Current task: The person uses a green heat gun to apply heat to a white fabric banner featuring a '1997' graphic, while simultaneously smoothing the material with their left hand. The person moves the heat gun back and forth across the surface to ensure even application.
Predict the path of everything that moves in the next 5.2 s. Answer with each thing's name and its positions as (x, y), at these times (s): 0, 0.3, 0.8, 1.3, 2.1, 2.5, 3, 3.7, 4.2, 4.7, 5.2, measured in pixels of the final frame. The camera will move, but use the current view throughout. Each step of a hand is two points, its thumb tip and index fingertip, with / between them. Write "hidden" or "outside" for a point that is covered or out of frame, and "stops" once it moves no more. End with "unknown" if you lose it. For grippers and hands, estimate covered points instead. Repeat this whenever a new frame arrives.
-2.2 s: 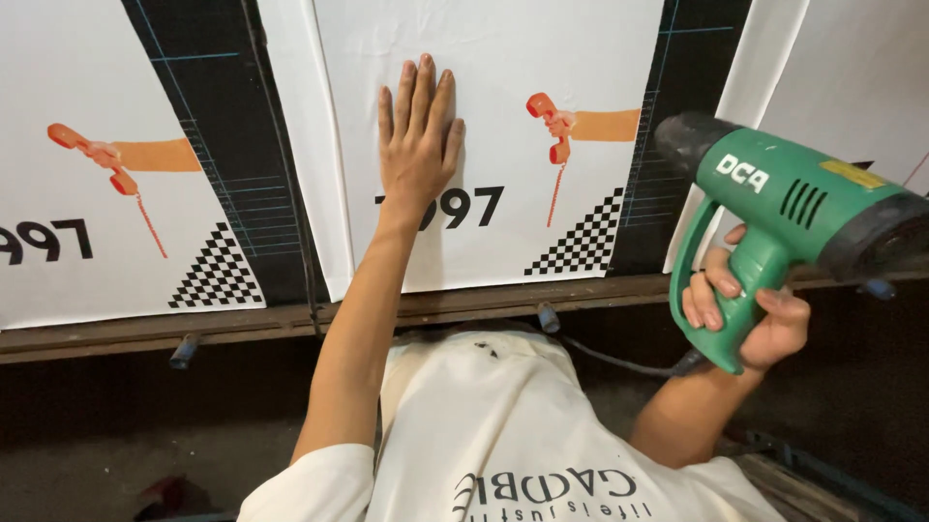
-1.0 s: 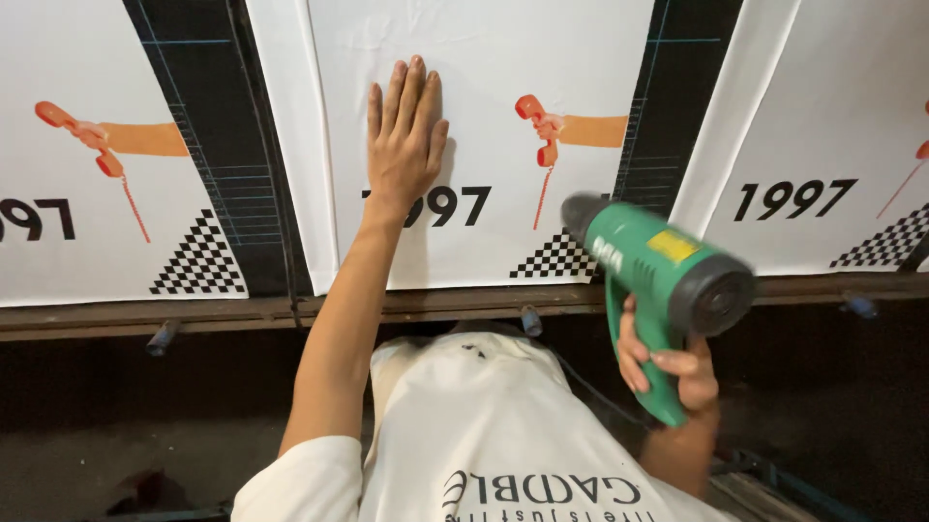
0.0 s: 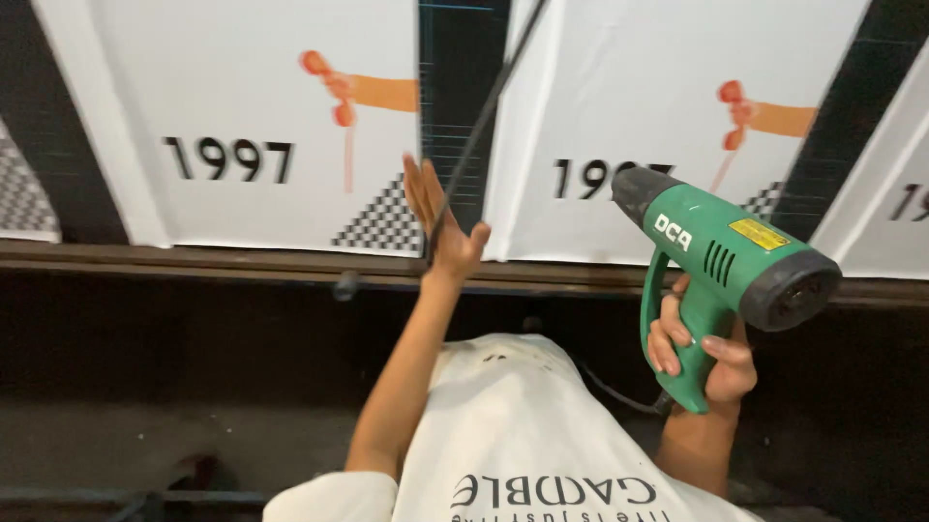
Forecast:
green heat gun: (707, 258) (431, 214) (162, 104) (134, 64) outside outside outside outside outside outside outside
black power cord: (482, 123) (236, 102) outside outside outside stops
left hand: (496, 233)/(427, 164) (234, 236)/(193, 190) outside outside outside outside outside outside outside outside outside
right hand: (706, 344)/(676, 282) (437, 296)/(413, 244) (171, 179)/(165, 142) (133, 131)/(134, 105) (88, 41)/(103, 21) (68, 33)/(89, 24) (61, 16)/outside outside outside outside outside

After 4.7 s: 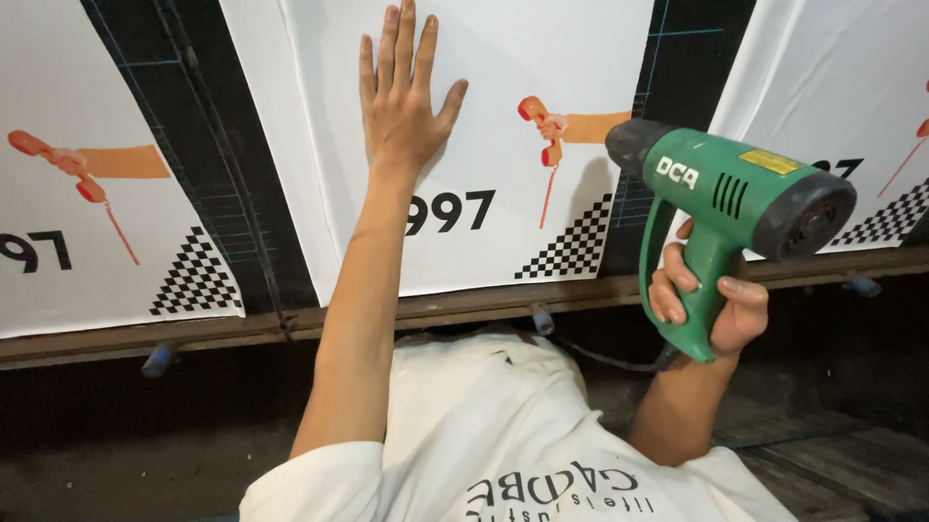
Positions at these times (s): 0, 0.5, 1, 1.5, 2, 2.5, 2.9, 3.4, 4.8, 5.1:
green heat gun: (721, 196) (855, 403) (853, 410) (868, 401) (811, 359) (775, 400) (740, 423) (742, 425) (829, 379) (824, 396)
left hand: (461, 75)/(432, 20) (623, 184)/(634, 136) (631, 174)/(643, 124) (638, 173)/(650, 125) (637, 170)/(649, 126) (635, 169)/(650, 126) (637, 171)/(650, 128) (635, 172)/(647, 131) (632, 175)/(653, 136) (634, 227)/(669, 190)
right hand: (723, 284)/(682, 232) (822, 477)/(802, 412) (818, 485)/(797, 421) (830, 479)/(811, 413) (791, 447)/(761, 373) (761, 482)/(732, 415) (734, 503)/(701, 440) (732, 502)/(703, 441) (801, 462)/(774, 393) (797, 472)/(773, 408)

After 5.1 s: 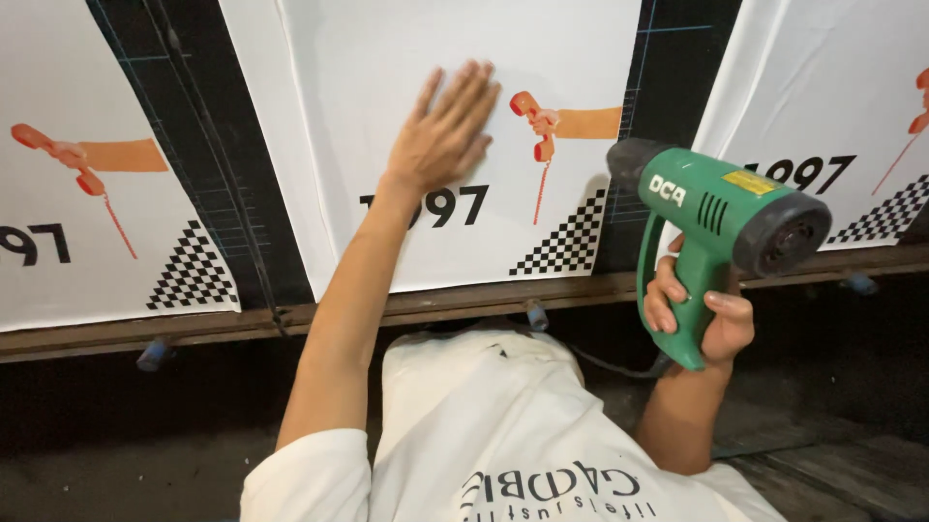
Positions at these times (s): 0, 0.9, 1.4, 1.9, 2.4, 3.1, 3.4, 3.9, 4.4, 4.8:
green heat gun: (705, 215) (721, 222) (657, 269) (708, 244) (668, 250) (330, 279) (218, 282) (178, 225) (106, 187) (98, 169)
black power cord: (229, 162) (229, 162) (229, 162) (229, 162) (229, 150) outside outside outside outside outside
left hand: (491, 137)/(499, 83) (513, 158)/(527, 111) (532, 153)/(539, 95) (458, 149)/(444, 101) (304, 207)/(242, 166) (54, 344)/(84, 285) outside outside (42, 106)/outside (40, 96)/outside
right hand: (708, 297)/(672, 247) (728, 312)/(684, 257) (670, 351)/(633, 303) (693, 328)/(664, 270) (659, 332)/(638, 285) (334, 364)/(319, 309) (230, 372)/(217, 314) (190, 320)/(184, 260) (110, 280)/(116, 232) (96, 263)/(106, 214)

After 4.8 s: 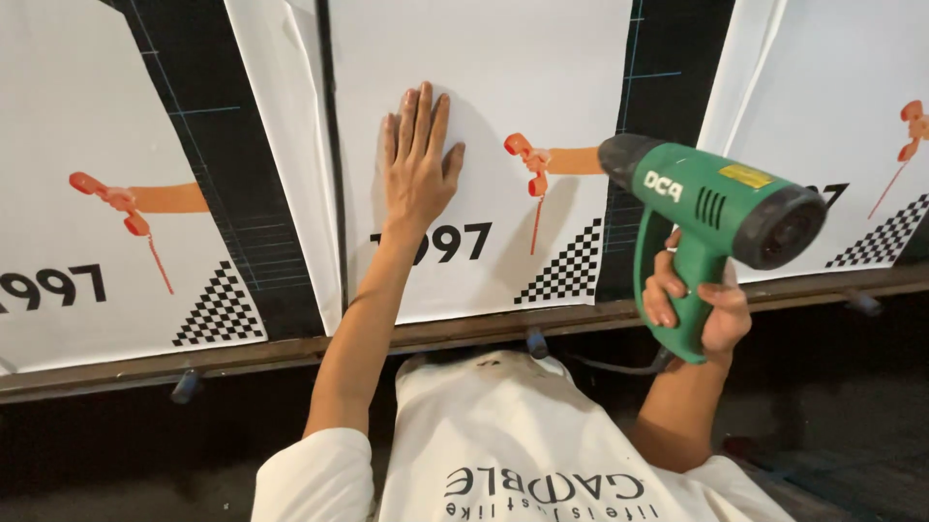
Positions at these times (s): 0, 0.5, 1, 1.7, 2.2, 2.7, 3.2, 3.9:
green heat gun: (704, 207) (701, 224) (664, 232) (613, 220) (592, 215) (614, 204) (614, 251) (606, 300)
left hand: (456, 140)/(444, 98) (452, 137)/(439, 95) (450, 137)/(438, 97) (443, 143)/(432, 101) stops
right hand: (701, 289)/(671, 246) (699, 304)/(667, 261) (664, 313)/(632, 271) (621, 300)/(587, 255) (608, 297)/(571, 252) (623, 290)/(588, 243) (624, 329)/(591, 285) (619, 371)/(587, 331)

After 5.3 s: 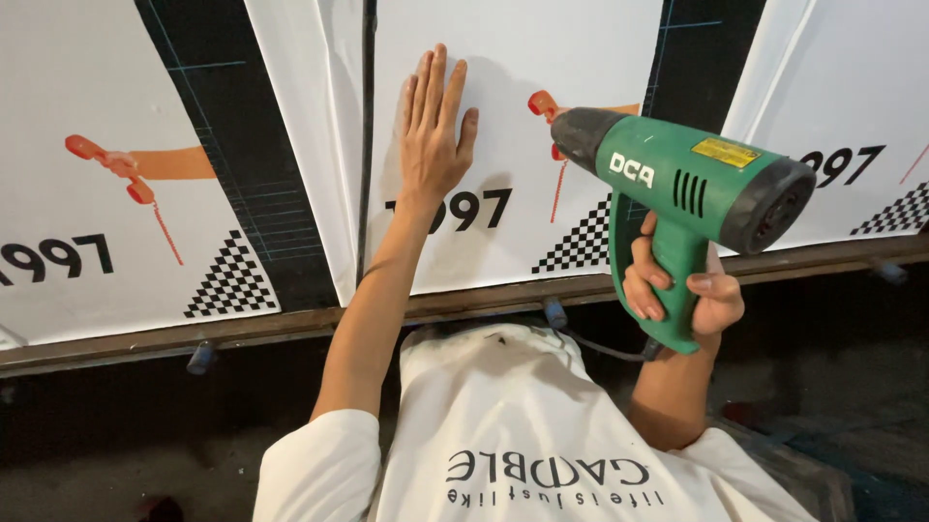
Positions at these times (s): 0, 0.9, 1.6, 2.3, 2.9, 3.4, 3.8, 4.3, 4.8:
green heat gun: (676, 188) (726, 220) (771, 185) (685, 237) (673, 258) (682, 212) (736, 223) (644, 292) (709, 283)
black power cord: (366, 152) (366, 152) (366, 152) (366, 152) (366, 152) (366, 152) (366, 152) (366, 152) (390, 143)
left hand: (467, 106)/(461, 64) (500, 104)/(495, 64) (530, 85)/(499, 33) (526, 84)/(510, 32) (482, 103)/(472, 58) (437, 132)/(421, 89) (426, 134)/(408, 90) (413, 139)/(391, 96) (467, 159)/(447, 111)
right hand: (690, 282)/(646, 228) (736, 308)/(693, 258) (766, 278)/(726, 225) (697, 319)/(654, 271) (684, 345)/(640, 293) (706, 307)/(646, 254) (732, 314)/(687, 261) (660, 384)/(623, 322) (709, 373)/(675, 312)

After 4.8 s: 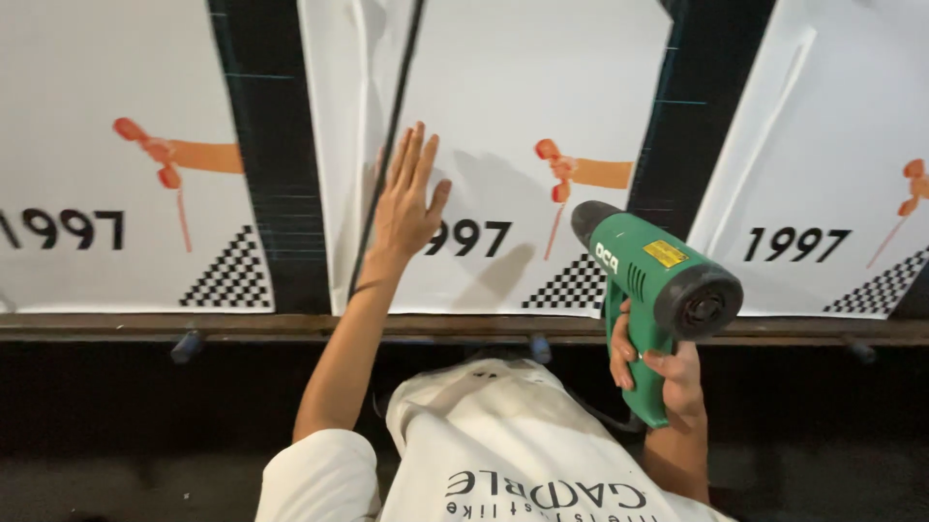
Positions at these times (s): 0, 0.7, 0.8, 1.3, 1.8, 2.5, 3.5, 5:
green heat gun: (643, 278) (748, 284) (746, 286) (683, 223) (597, 127) (587, 98) (603, 129) (624, 138)
black power cord: (388, 152) (584, 220) (591, 218) (511, 159) (221, 110) (291, 24) stops
left hand: (449, 179)/(436, 137) (601, 307)/(542, 281) (603, 318)/(533, 294) (474, 340)/(399, 328) (297, 242)/(211, 251) (382, 122)/(368, 84) (421, 80)/(398, 33) unknown
right hand: (645, 353)/(618, 305) (773, 360)/(726, 315) (773, 362)/(725, 317) (709, 298)/(663, 259) (618, 189)/(576, 157) (597, 164)/(565, 133) (611, 191)/(579, 162) (627, 200)/(600, 169)

